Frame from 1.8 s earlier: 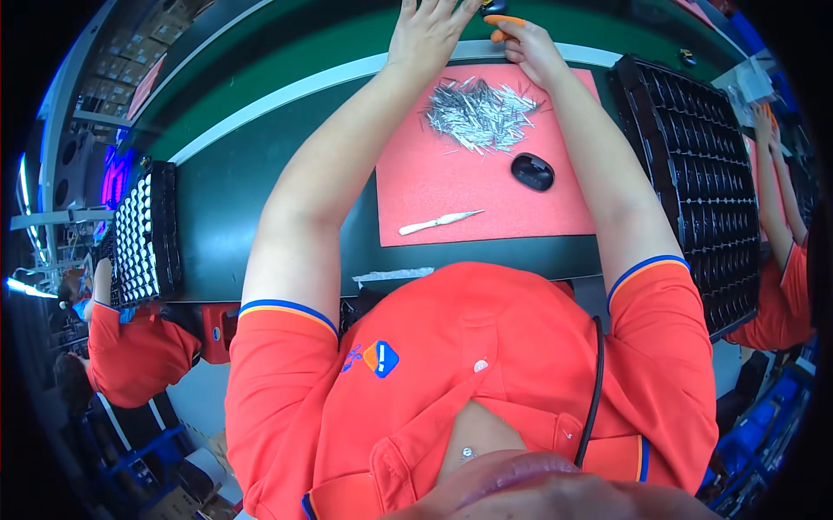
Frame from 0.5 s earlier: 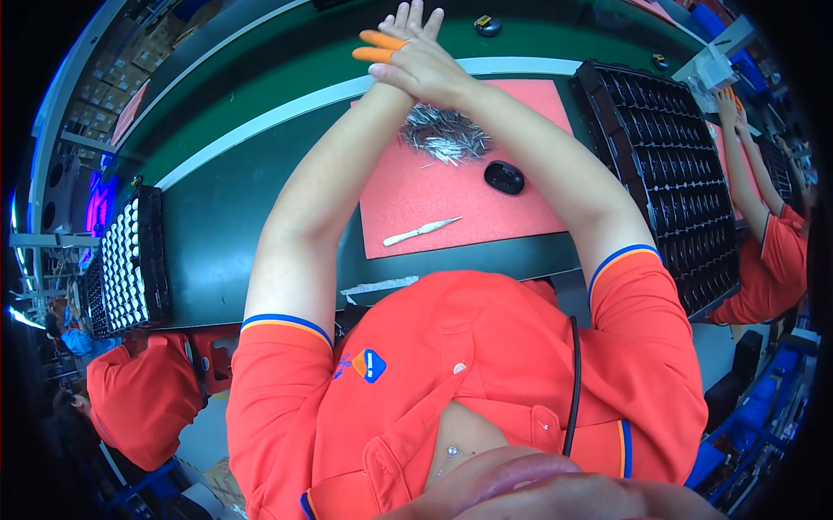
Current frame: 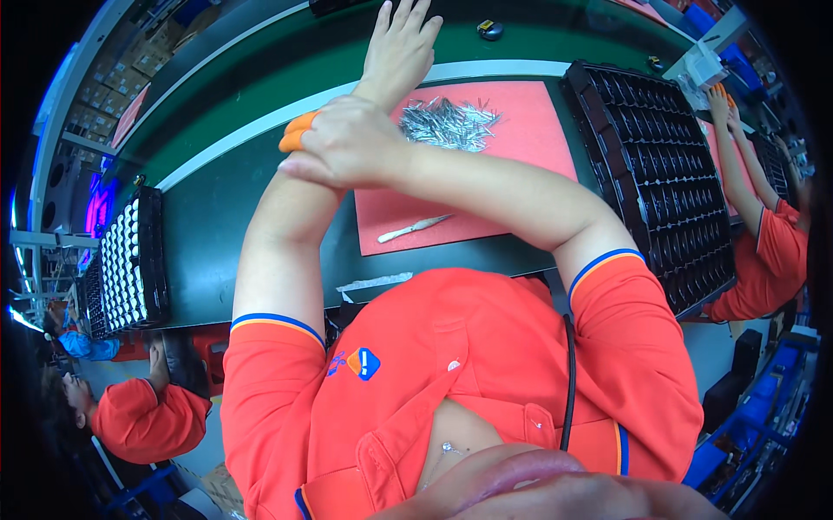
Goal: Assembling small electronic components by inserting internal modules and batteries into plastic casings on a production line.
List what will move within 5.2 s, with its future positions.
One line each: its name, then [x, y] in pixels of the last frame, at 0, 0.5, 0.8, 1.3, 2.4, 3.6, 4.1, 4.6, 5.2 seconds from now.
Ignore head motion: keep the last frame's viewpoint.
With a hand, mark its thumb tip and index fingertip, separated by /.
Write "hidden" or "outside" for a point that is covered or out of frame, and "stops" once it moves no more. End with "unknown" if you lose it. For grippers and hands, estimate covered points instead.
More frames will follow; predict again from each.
left hand: [426, 50]/[437, 16] [514, 64]/outside [475, 53]/outside [487, 103]/[546, 27] [470, 191]/[469, 186] [481, 104]/[485, 85] [432, 50]/[434, 35] [206, 58]/[216, 54] [224, 41]/[208, 36]
right hand: [285, 180]/[308, 149] [251, 309]/[273, 280] [262, 319]/[286, 295] [283, 324]/[281, 295] [393, 126]/[366, 110] [430, 76]/[418, 53] [452, 54]/[451, 36] [457, 55]/[460, 41] [458, 58]/[454, 52]

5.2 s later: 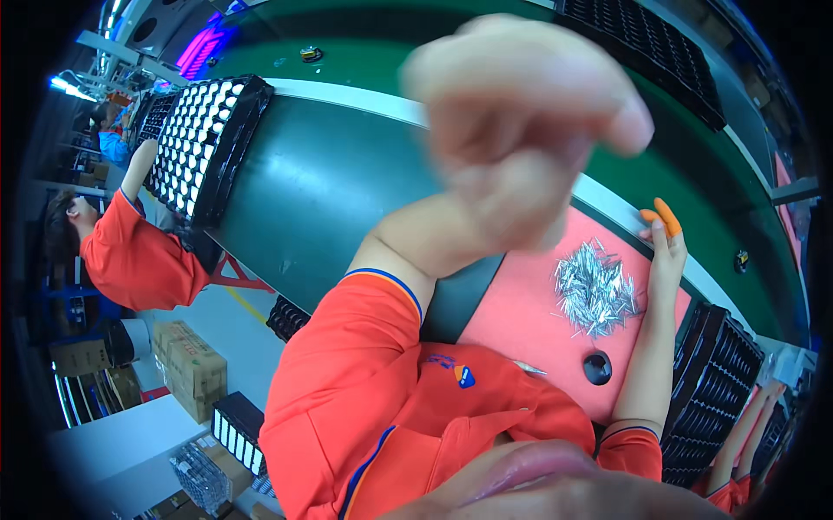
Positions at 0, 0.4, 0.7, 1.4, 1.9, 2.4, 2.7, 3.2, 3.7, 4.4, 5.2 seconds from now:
black oval plastic casing: [597, 368] [597, 368] [597, 368] [593, 348] [625, 269] [644, 209] [663, 213] [647, 203] [652, 201] [650, 200] [631, 171]
electronic module with yellow battery: [311, 55] [311, 55] [311, 55] [311, 55] [311, 55] [311, 55] [343, 49] [412, 45] [622, 179] [633, 205] [621, 165]
left hand: [579, 152]/[578, 124] [636, 232]/[651, 216] [591, 356]/[617, 350] [595, 338]/[610, 335] [626, 255]/[626, 249] [599, 132]/[613, 116] [363, 53]/[354, 34] [421, 34]/[420, 36] [620, 172]/[626, 164] [633, 202]/[634, 184] [610, 157]/[615, 148]
right hand: [657, 218]/[657, 201] [655, 209]/[652, 193] [647, 213]/[646, 198] [656, 211]/[655, 193] [672, 220]/[659, 200] [659, 217]/[655, 200] [680, 218]/[670, 200] [662, 209]/[657, 191] [659, 215]/[662, 194] [649, 214]/[661, 197] [628, 225]/[638, 213]

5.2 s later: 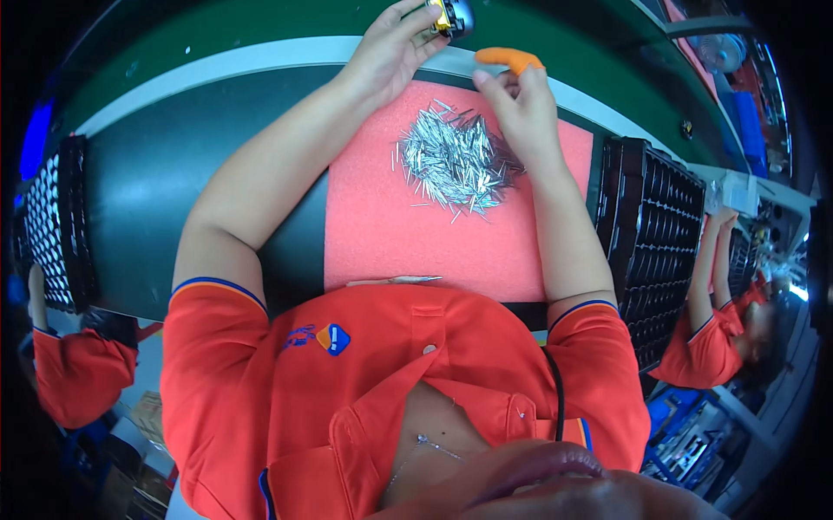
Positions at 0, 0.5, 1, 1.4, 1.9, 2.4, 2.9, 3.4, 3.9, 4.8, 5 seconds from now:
black oval plastic casing: [459, 17] [434, 16] [454, 37] [454, 64] [459, 62] [456, 58] [444, 56] [386, 6] outside stops
electronic module with yellow battery: [444, 16] [410, 18] [436, 31] [448, 53] [449, 52] [446, 47] [436, 47] outside outside stops
left hand: [426, 12]/[433, 1] outside/[432, 8] [465, 40]/[464, 18] [480, 78]/[478, 38] [481, 82]/[477, 42] [481, 76]/[477, 33] [469, 69]/[461, 34] [404, 13]/outside outside outside [380, 8]/outside
right hand: [478, 77]/[487, 60] [449, 102]/[459, 95] [503, 62]/[497, 49] [499, 67]/[501, 51] [495, 69]/[498, 50] [492, 71]/[493, 47] [480, 70]/[479, 42] [511, 58]/[514, 37] [502, 57]/[496, 39] [531, 51]/[522, 36] [519, 51]/[511, 33]

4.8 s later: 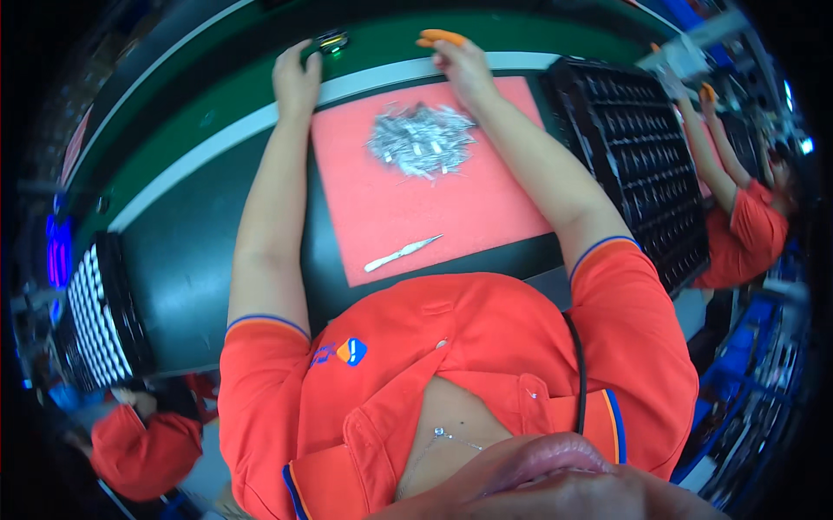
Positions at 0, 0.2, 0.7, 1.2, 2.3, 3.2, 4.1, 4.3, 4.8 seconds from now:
black oval plastic casing: hidden hidden hidden hidden [654, 198] [505, 99] [499, 110] stops
left hand: [318, 54]/[310, 41] [320, 64]/[321, 53] [357, 86]/[362, 76] [370, 42]/[378, 42] [400, 73]/[406, 68] [409, 80]/[415, 73] [402, 78]/[408, 74] stops
right hand: [437, 43]/[428, 36] [430, 48]/[419, 39] [428, 49]/[415, 41] [585, 98]/[584, 79] [649, 211]/[659, 214] [512, 119]/[521, 110] [625, 213]/[635, 202] [640, 245]/[652, 242] [623, 218]/[630, 217]

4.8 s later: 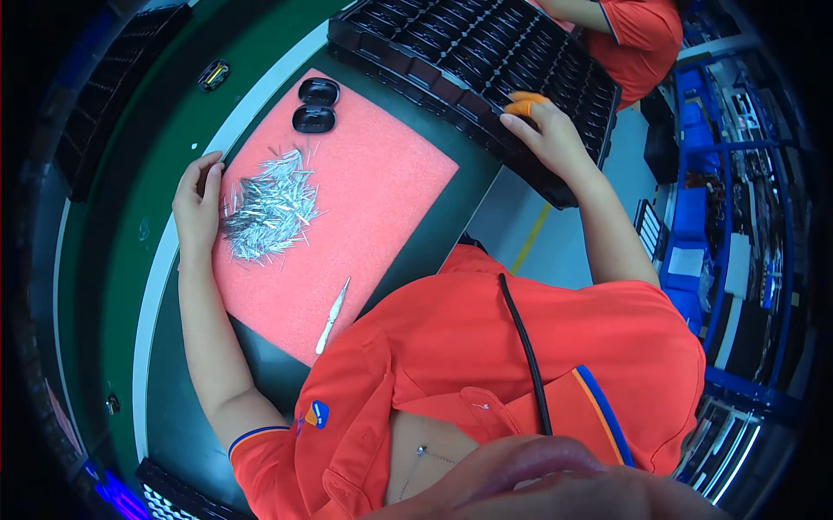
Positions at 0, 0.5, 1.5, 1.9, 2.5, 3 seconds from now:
left hand: [213, 166]/[216, 155] [216, 167]/[217, 156] [218, 166]/[220, 155] [219, 165]/[221, 154] [219, 165]/[220, 153] [191, 178]/[195, 154]
right hand: [506, 117]/[513, 107] [514, 113]/[524, 111] [366, 141]/[358, 121] [389, 149]/[382, 131] [240, 267]/[219, 262] [250, 275]/[231, 280]

